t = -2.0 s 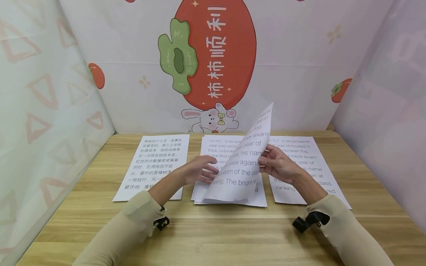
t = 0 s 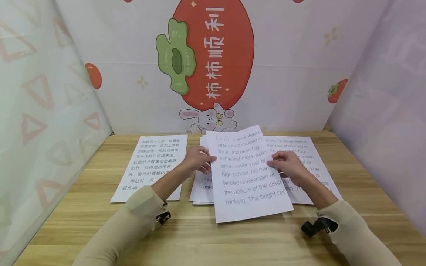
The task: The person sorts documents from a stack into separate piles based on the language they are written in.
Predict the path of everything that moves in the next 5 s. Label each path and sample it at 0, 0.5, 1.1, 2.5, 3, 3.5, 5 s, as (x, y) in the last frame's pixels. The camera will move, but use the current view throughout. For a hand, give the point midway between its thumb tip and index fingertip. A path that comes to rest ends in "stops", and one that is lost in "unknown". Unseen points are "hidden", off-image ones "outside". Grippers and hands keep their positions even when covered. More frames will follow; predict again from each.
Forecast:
white sheet with English text: (244, 173) (248, 168) (266, 160) (301, 163) (305, 166) stops
left hand: (214, 159) (218, 157) (231, 157) (270, 160) (277, 165) (270, 164) (198, 154)
right hand: (269, 163) (276, 160) (295, 158) unknown

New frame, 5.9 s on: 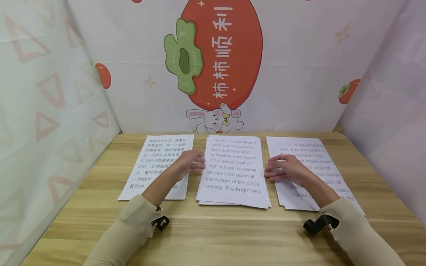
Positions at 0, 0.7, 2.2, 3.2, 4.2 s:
white sheet with English text: (234, 168) (234, 168) (241, 162) (243, 167) (264, 162)
left hand: (203, 155) (204, 156) (209, 162) (214, 163) (232, 156)
right hand: (269, 163) (270, 164) (271, 163) (272, 163) (295, 159)

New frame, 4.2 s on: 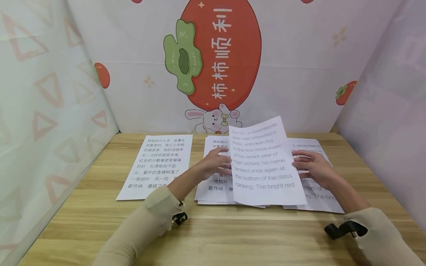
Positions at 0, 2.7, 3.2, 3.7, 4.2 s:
white sheet with English text: (263, 162) (307, 172) stops
left hand: (231, 156) (281, 168) (273, 166) (256, 162) (238, 159)
right hand: (293, 159) (340, 167) (343, 167) (326, 165) (298, 162)

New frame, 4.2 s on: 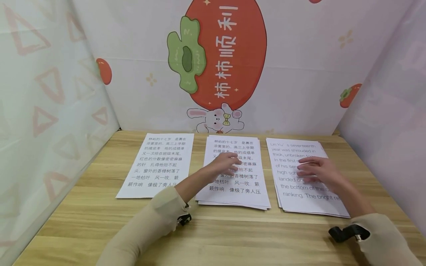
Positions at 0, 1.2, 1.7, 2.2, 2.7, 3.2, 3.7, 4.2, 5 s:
white sheet with Chinese text: (235, 169) (235, 169) (235, 169) (235, 169) (235, 169) (237, 171) (238, 171) (237, 166) (221, 161)
left hand: (240, 159) (207, 156) (205, 156) (203, 155) (207, 160) (210, 165) (209, 165) (208, 163) (192, 157)
right hand: (301, 164) (270, 167) (271, 168) (271, 168) (265, 167) (264, 170) (264, 171) (264, 166) (249, 161)

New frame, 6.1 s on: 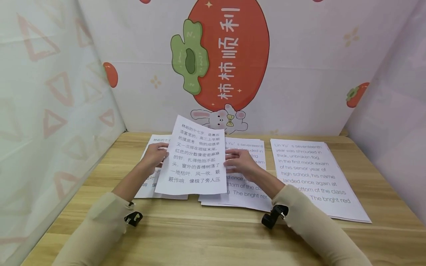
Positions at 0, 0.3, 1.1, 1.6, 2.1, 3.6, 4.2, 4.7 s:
white sheet with Chinese text: (196, 157) (188, 158) (171, 157) (164, 159) (165, 165) stops
left hand: (167, 149) (159, 150) (142, 152) (136, 153) (135, 154) (185, 158) (198, 160) (202, 159)
right hand: (225, 158) (216, 159) (199, 157) (192, 161) (192, 160) (241, 166) (265, 163) (272, 164)

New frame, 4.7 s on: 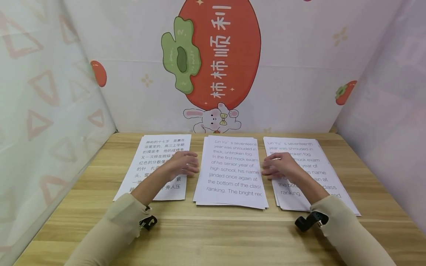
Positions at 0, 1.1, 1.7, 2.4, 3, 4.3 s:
white sheet with English text: (233, 169) (232, 169) (230, 170) (235, 155) (231, 157) (249, 155)
left hand: (196, 159) (197, 156) (199, 153) (203, 156) (204, 151) (217, 149)
right hand: (265, 162) (261, 162) (258, 163) (259, 159) (261, 157) (280, 153)

